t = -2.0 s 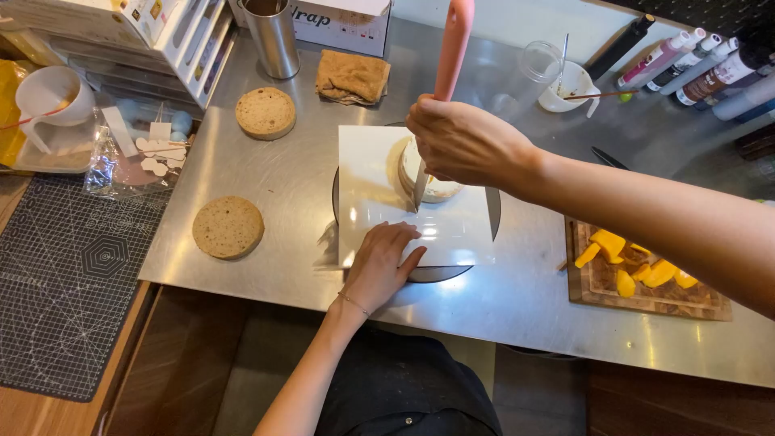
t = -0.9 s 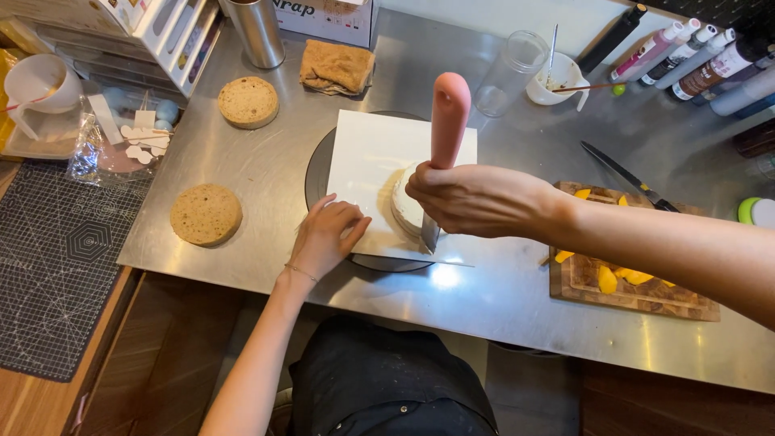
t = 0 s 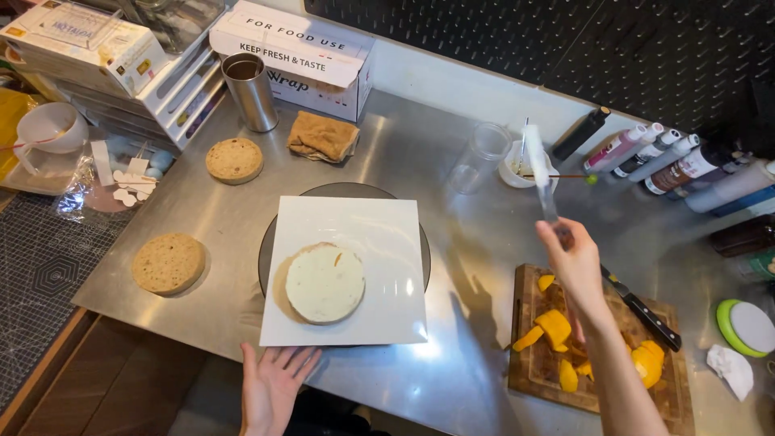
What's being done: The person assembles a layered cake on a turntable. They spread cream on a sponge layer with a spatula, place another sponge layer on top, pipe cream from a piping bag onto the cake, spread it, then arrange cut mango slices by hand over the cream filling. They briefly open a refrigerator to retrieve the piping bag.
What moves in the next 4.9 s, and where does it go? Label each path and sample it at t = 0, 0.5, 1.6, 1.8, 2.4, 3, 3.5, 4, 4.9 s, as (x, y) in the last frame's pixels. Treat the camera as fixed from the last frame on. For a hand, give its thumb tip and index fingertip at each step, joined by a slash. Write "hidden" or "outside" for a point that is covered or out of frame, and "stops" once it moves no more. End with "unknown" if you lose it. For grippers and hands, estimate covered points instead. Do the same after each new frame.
pink-handled metal icing spatula: (552, 220) (501, 125) (510, 135) stops
square white cake board: (346, 268) (345, 256) (367, 267) (369, 259) stops
round dark cake turntable: (344, 260) (355, 256) (362, 264) (368, 257) stops
cream-topped round cake: (325, 282) (311, 237) (361, 239) (363, 232) stops
round brown sponge layer: (234, 159) (234, 159) (234, 159) (234, 159) (234, 159) (236, 149) (255, 156) (345, 202) (339, 204)
left hand: (242, 342)/(288, 330) (257, 290)/(265, 280) (180, 227)/(176, 215) (199, 210)/(197, 200) (252, 157)/(244, 155) (252, 163)/(247, 158) (285, 178)/(292, 169) (352, 202)/(345, 191) (333, 237)/(330, 196)
right hand: (542, 225)/(545, 224) (498, 137)/(505, 125) (389, 288)/(401, 278) (269, 281)/(271, 269) (291, 166)/(304, 168) (259, 159)/(277, 160) (309, 189)/(331, 182) (391, 220)/(402, 212) (378, 248)/(403, 225)

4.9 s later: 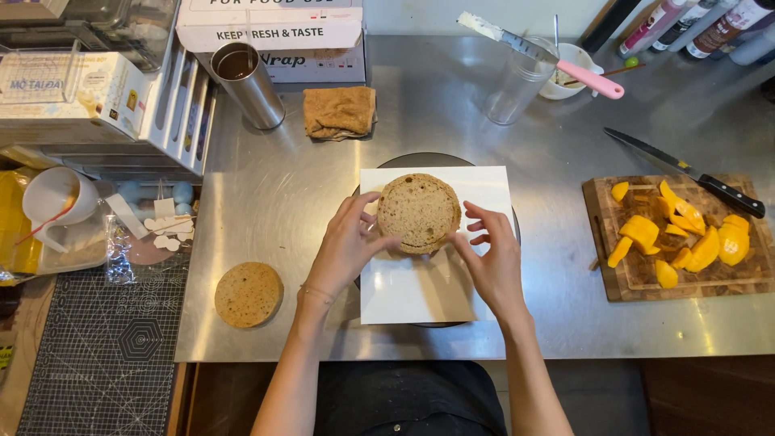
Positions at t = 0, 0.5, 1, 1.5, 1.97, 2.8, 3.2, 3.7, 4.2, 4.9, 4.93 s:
round brown sponge layer: (419, 212) (417, 212) (418, 209) (418, 209) (418, 210) (417, 212) (416, 213) (421, 228) (418, 222) (417, 213) (417, 213)
left hand: (399, 237)/(377, 195) (399, 250)/(389, 195) (408, 249)/(388, 192) (408, 267)/(388, 183) (411, 270)/(391, 184) (407, 210)/(401, 192) (397, 226)/(383, 206) (410, 239)/(399, 223) (405, 230)/(398, 215) (417, 214)/(412, 200) (416, 213)/(411, 200)
right hand: (450, 235)/(468, 201) (434, 253)/(450, 206) (419, 252)/(449, 200) (435, 264)/(456, 204) (441, 264)/(462, 198) (433, 208)/(433, 184) (435, 209)/(442, 182) (439, 222)/(443, 208) (438, 214)/(443, 198) (427, 203)/(428, 181) (427, 202)/(428, 181)

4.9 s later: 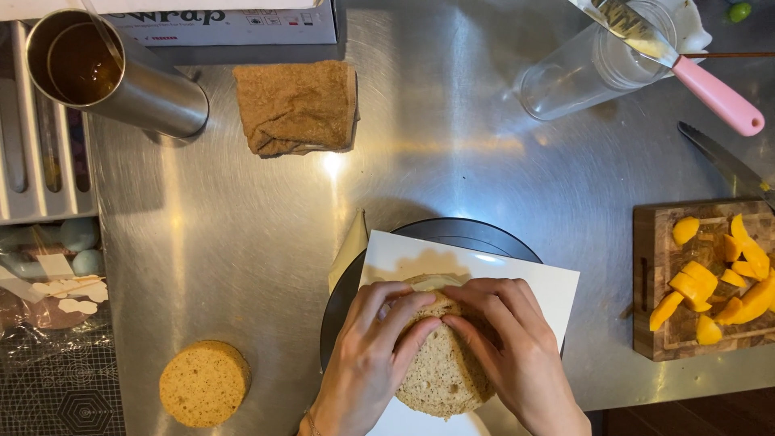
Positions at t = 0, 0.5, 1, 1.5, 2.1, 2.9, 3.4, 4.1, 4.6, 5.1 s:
pink-handled metal icing spatula: (660, 50) (660, 50) (660, 50) (660, 50) (660, 50) (660, 50) (660, 50) (664, 11) (697, 240) (643, 319)
square white cake board: (458, 340) (458, 340) (458, 340) (458, 340) (453, 359) (462, 378) (465, 387) (447, 332) (429, 333) (429, 333)
round dark cake turntable: (442, 334) (442, 334) (442, 334) (442, 334) (443, 353) (453, 368) (452, 378) (447, 323) (427, 330) (427, 330)
round brown sponge layer: (442, 356) (442, 360) (437, 333) (438, 337) (439, 337) (446, 340) (446, 345) (436, 298) (416, 314) (416, 314)
left hand: (435, 332)/(427, 303) (430, 326)/(426, 292) (412, 381)/(384, 322) (413, 385)/(402, 356) (419, 385)/(403, 350) (424, 376)/(377, 306) (443, 410)/(379, 327) (369, 403)/(339, 394) (429, 385)/(419, 380) (426, 390)/(419, 389)
right hand: (453, 324)/(455, 288) (462, 327)/(462, 294) (468, 377)/(486, 350) (459, 387)/(473, 371) (470, 382)/(485, 362) (510, 394)/(527, 316) (531, 403)/(530, 342) (686, 39)/(707, 24) (767, 241)/(767, 215) (698, 323)/(747, 299)

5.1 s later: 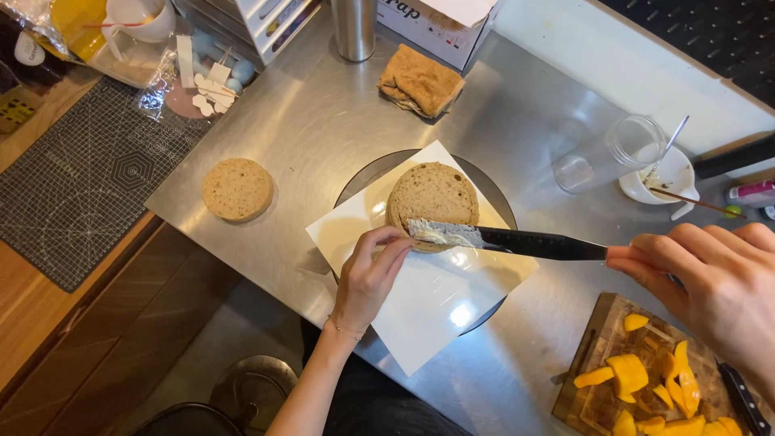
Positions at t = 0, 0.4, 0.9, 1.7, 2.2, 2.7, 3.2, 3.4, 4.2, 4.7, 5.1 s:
pink-handled metal icing spatula: (575, 249) (553, 271) (592, 301) (601, 287) (615, 227) (616, 216) (595, 264) (587, 269) (619, 270) (611, 271) (612, 281)
left hand: (407, 252)/(407, 239) (408, 252)/(407, 240) (417, 248)/(402, 244) (433, 265)/(426, 239) (438, 261)/(430, 252) (467, 268)/(442, 224) (472, 270)/(463, 202) (469, 276)/(474, 232) (436, 280)/(449, 236) (443, 250)/(425, 246) (450, 252)/(447, 243)
right hand: (610, 270)/(644, 256) (600, 300)/(627, 278) (634, 332)/(656, 312) (637, 312)/(656, 309) (665, 239)/(677, 225) (661, 239)/(673, 230) (644, 286)/(641, 282) (633, 292)/(632, 291) (656, 302)/(652, 301) (647, 304)/(642, 303) (642, 312)/(633, 313)

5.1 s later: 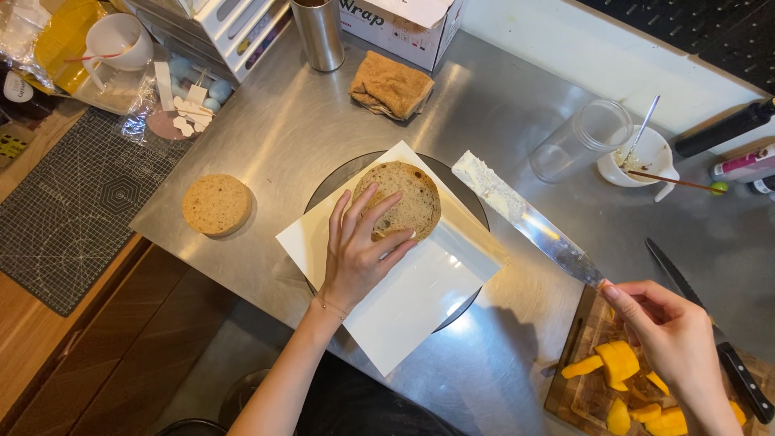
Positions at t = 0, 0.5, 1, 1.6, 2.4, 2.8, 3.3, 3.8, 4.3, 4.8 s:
pink-handled metal icing spatula: (580, 265) (553, 267) (495, 298) (478, 305) (485, 335) (480, 343) (509, 335) (515, 318) (526, 294) (592, 219)
left hand: (414, 248)/(410, 239) (414, 251)/(385, 197) (380, 254)/(344, 194) (372, 234)/(383, 165) (359, 247)/(371, 221) (365, 247)/(376, 220) (356, 238)/(358, 221) (372, 259)/(341, 213) (368, 259)/(334, 211) (342, 200)/(339, 159)
right hand: (612, 294)/(605, 296) (565, 309)/(554, 307) (507, 329)/(514, 331) (490, 336)/(489, 341) (481, 373)/(479, 369) (476, 384)/(473, 380) (512, 378)/(505, 373) (522, 357)/(515, 356) (531, 330)/(535, 328) (583, 251)/(584, 243)

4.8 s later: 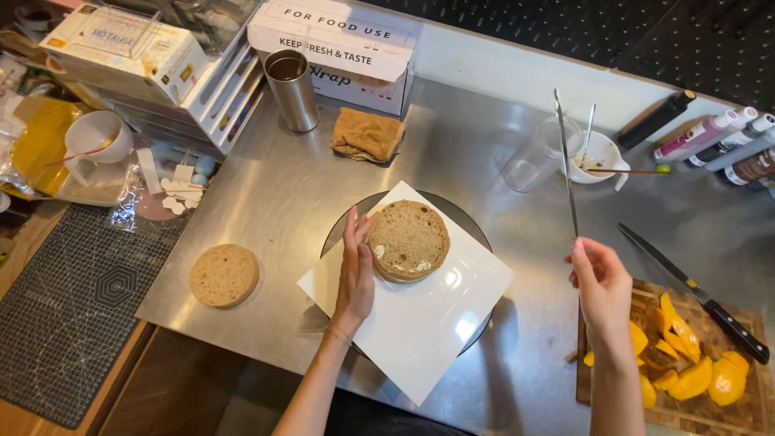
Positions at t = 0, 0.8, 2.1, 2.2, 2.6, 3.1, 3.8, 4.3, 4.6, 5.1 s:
pink-handled metal icing spatula: (574, 220) (571, 142) (570, 147) (570, 147) (570, 147) (570, 147) (570, 147) (570, 147) (570, 147) hidden
round brown sponge layer: (408, 240) (408, 240) (396, 254) (397, 254) (394, 253) (390, 242) (386, 251) (386, 247) (392, 256) (397, 274)
left hand: (359, 247)/(343, 209) (356, 262)/(343, 230) (385, 292)/(352, 215) (385, 296)/(353, 215) (354, 244)/(360, 203) (366, 246)/(358, 204) (364, 237)/(345, 209) (364, 239)/(341, 212) (361, 249)/(355, 218) (350, 259)/(354, 239)
right hand: (574, 250)/(573, 243) (568, 171)/(586, 151) (434, 262)/(437, 243) (440, 259)/(441, 240) (423, 226)/(410, 214) (471, 235)/(448, 222) (421, 252)/(430, 247) (431, 243)/(440, 227) (421, 250)/(413, 217) (413, 256)/(411, 245)

